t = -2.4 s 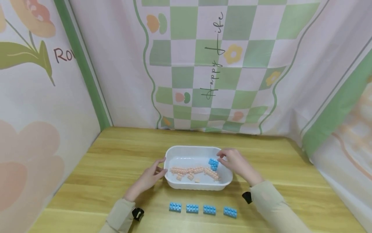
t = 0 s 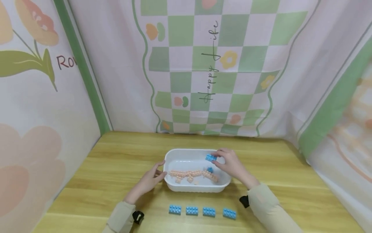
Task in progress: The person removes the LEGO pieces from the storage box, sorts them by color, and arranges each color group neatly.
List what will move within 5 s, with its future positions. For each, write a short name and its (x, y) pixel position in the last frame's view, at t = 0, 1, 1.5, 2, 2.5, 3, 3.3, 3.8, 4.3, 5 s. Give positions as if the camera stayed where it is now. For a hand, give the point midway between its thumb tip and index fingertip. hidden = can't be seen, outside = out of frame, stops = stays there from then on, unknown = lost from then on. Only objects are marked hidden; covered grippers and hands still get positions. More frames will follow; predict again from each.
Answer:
rectangular blue brick: (211, 158) (240, 183) (249, 205) (250, 214) stops
right hand: (219, 159) (249, 186) (259, 206) (259, 216) (257, 217) (256, 215) (257, 208) (239, 171) (218, 164) (218, 170)

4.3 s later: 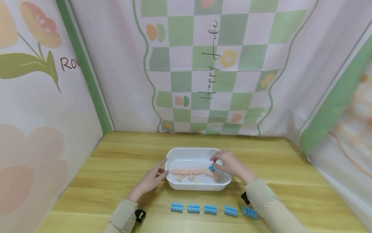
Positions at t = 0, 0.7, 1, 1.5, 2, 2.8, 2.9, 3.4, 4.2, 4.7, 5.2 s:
small square blue brick: (212, 168) (212, 168) (211, 168) (208, 163) (218, 165) (253, 183) (257, 185) (267, 201) (268, 213) stops
right hand: (219, 162) (220, 169) (219, 169) (215, 165) (225, 166) (261, 184) (264, 187) (275, 203) (275, 216) stops

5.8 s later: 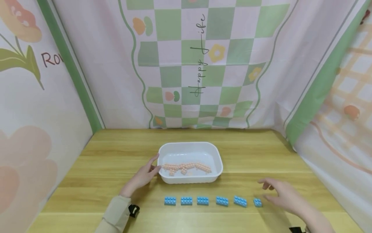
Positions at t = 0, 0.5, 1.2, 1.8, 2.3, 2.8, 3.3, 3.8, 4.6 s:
right hand: (266, 189) (235, 172) (197, 158) (183, 161) (181, 165) (182, 166) (182, 166) (182, 161) (190, 162)

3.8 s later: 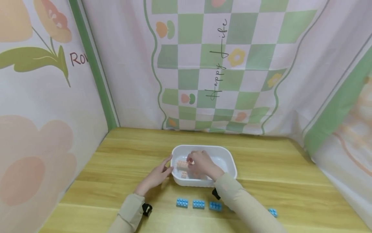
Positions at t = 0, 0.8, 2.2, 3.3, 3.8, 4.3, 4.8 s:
long pink brick with pegs: (184, 164) (191, 164) (183, 215) (179, 220) stops
right hand: (196, 164) (204, 165) (197, 216) (194, 221) (193, 215) (210, 172) (213, 162)

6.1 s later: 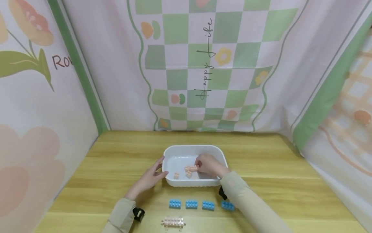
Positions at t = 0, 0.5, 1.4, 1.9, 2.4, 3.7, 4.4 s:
rectangular pink brick: (194, 168) (193, 160) (198, 209) (196, 222) stops
right hand: (204, 169) (201, 161) (207, 211) (205, 225) (205, 227) (206, 227) (216, 165)

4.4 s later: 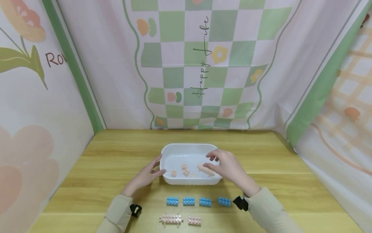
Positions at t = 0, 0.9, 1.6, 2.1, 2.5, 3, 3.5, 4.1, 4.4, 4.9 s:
long pink brick with pegs: (206, 170) (203, 168) (202, 168) (200, 159) (201, 162) (211, 185) (217, 208) (219, 219) (217, 220) (216, 221)
right hand: (213, 162) (213, 167) (214, 169) (206, 160) (209, 164) (219, 186) (226, 210) (226, 221) (225, 223) (223, 224)

